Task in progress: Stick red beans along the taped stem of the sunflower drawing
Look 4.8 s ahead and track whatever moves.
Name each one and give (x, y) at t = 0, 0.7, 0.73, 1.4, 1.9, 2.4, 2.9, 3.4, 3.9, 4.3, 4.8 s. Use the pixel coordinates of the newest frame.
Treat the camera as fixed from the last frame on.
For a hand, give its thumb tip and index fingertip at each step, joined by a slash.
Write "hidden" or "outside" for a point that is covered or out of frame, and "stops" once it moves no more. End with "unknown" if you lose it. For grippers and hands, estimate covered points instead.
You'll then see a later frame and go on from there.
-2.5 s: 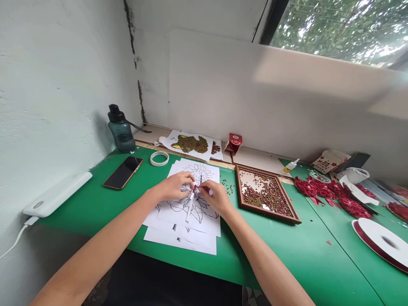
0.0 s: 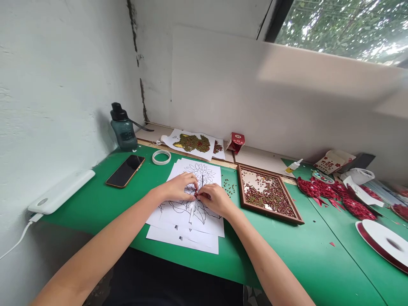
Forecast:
red bean: hidden hidden hidden hidden (259, 183) (203, 177) (202, 181) (201, 182) (199, 186) stops
left hand: (195, 199)/(198, 192) (195, 200)/(197, 192) (195, 200)/(197, 192) (196, 198)/(200, 195) (198, 193)/(199, 192) (197, 195)/(199, 191) (197, 195)/(197, 193) (197, 192)/(197, 192) (198, 196)/(196, 199) (193, 198)/(196, 200) (194, 198)/(196, 202)
right hand: (201, 196)/(197, 198) (199, 194)/(197, 197) (199, 194)/(197, 197) (262, 189)/(260, 183) (261, 190)/(258, 186) (210, 180)/(203, 179) (207, 185)/(200, 183) (204, 187)/(200, 185) (208, 188)/(199, 187) (204, 189)/(198, 187) (203, 190)/(197, 191)

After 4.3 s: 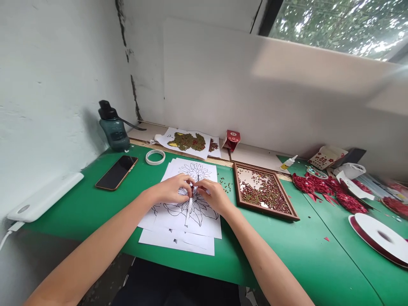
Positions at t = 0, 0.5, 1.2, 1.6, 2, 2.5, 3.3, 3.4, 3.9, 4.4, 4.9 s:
right hand: (199, 189)/(193, 187) (199, 190)/(192, 190) (199, 190)/(193, 191) (200, 190)/(192, 190) (200, 190)/(192, 190) (200, 190)/(192, 189) (200, 190)/(193, 189) (200, 190)/(193, 189) (201, 190)/(193, 189) (199, 197)/(190, 196) (198, 196)/(190, 194)

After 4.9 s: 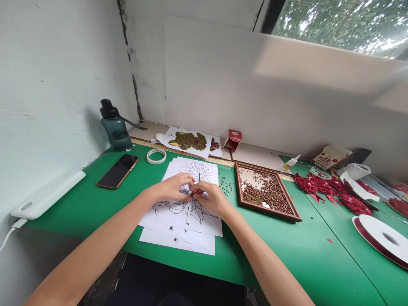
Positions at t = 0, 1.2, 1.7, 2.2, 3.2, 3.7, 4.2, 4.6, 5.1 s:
right hand: (199, 195)/(191, 194) (197, 196)/(189, 194) (196, 195)/(188, 195) (197, 193)/(189, 195) (198, 195)/(189, 193) (212, 187)/(204, 185) (254, 188)/(251, 182) (249, 186)/(248, 183) (248, 186)/(246, 186)

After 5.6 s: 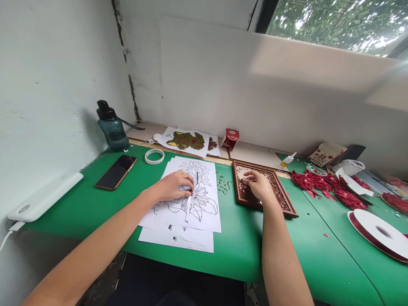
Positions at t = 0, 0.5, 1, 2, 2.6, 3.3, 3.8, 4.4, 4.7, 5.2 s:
red bean: (244, 175) (201, 181) (196, 182) (196, 185) (196, 185) (196, 185) (194, 188) stops
left hand: (192, 194)/(193, 193) (191, 191)/(194, 191) (195, 191)/(194, 188) (189, 184)/(195, 186) (186, 186)/(194, 190) (189, 190)/(192, 190) (192, 203)/(195, 190) (191, 208)/(200, 183) (194, 198)/(199, 184) (193, 203)/(198, 186)
right hand: (247, 180)/(244, 177) (206, 185)/(201, 184) (202, 186)/(195, 185) (203, 187)/(195, 187) (203, 187)/(195, 187) (203, 187)/(195, 187) (203, 191)/(194, 190) (200, 191)/(193, 193) (198, 191)/(193, 191) (196, 191)/(193, 193)

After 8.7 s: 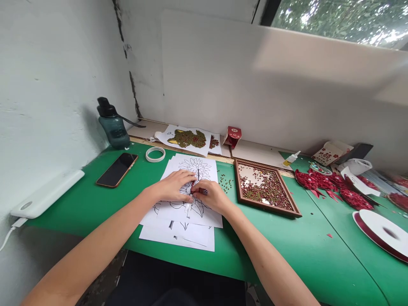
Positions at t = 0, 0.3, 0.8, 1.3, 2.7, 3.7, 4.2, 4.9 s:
left hand: (194, 202)/(199, 180) (194, 202)/(199, 180) (193, 202)/(199, 181) (194, 202)/(199, 181) (194, 187)/(196, 188) (194, 201)/(200, 186) (192, 205)/(200, 184) (193, 206)/(200, 183)
right hand: (197, 194)/(192, 194) (198, 193)/(192, 195) (198, 192)/(193, 195) (198, 193)/(194, 195) (229, 171)/(226, 162) (250, 180)/(247, 172) (252, 189)/(247, 183) (251, 182)/(246, 180)

